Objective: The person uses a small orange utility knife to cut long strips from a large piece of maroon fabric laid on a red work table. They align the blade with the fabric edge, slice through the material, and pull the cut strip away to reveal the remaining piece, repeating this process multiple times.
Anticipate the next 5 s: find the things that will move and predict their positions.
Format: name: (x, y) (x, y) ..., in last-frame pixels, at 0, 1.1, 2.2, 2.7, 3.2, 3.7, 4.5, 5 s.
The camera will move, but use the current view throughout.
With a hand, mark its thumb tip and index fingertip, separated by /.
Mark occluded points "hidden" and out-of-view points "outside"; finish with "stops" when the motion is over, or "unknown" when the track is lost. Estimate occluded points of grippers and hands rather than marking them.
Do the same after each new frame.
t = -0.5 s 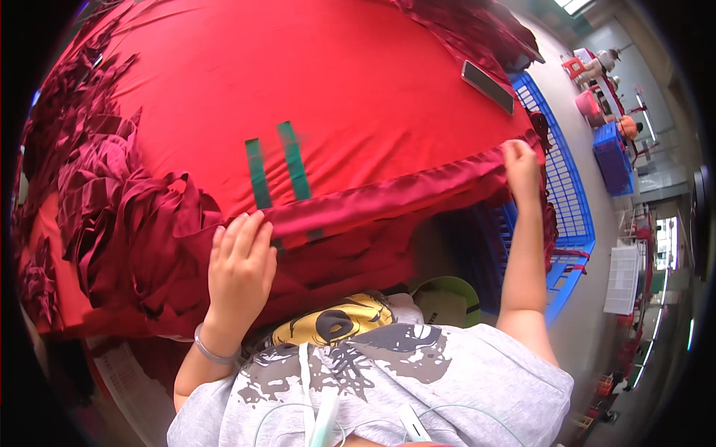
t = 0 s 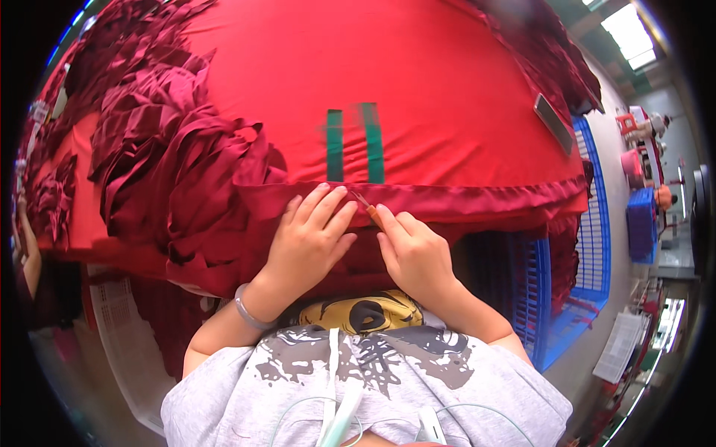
small orange utility knife: (370, 211) (416, 184) (384, 196) (377, 210) (362, 182) (434, 126) (421, 116) (421, 116)
bundle of maroon fabric strips: (173, 162) (173, 162) (173, 162) (173, 162) (173, 162) (173, 162) (125, 261) (121, 400)
long maroon satin strip: (386, 201) (380, 196) (376, 199) (380, 200) (367, 204) (375, 212) (297, 286) hidden
left hand: (349, 236)/(352, 202) (361, 243)/(362, 197) (353, 232)/(355, 199) (354, 233)/(359, 201) (350, 234)/(353, 198) (340, 231)/(340, 211) (127, 291)/(121, 244) unknown
right hand: (386, 235)/(384, 205) (408, 200)/(412, 181) (386, 216)/(387, 192) (385, 229)/(381, 206) (371, 188)/(368, 176) (428, 141)/(448, 111) (458, 178)/(466, 151) (410, 188)/(406, 159)

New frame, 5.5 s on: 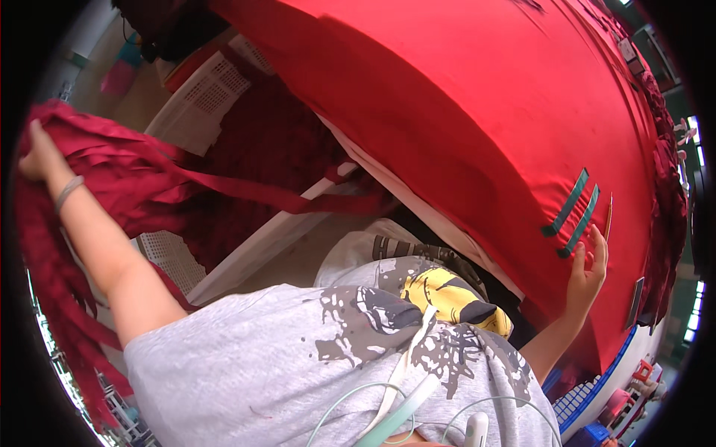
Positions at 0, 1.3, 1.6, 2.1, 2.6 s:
right hand: (583, 244)/(592, 226) (511, 364)/(514, 361) (595, 357)/(600, 354) (621, 306)/(632, 316) (624, 299)/(631, 317)

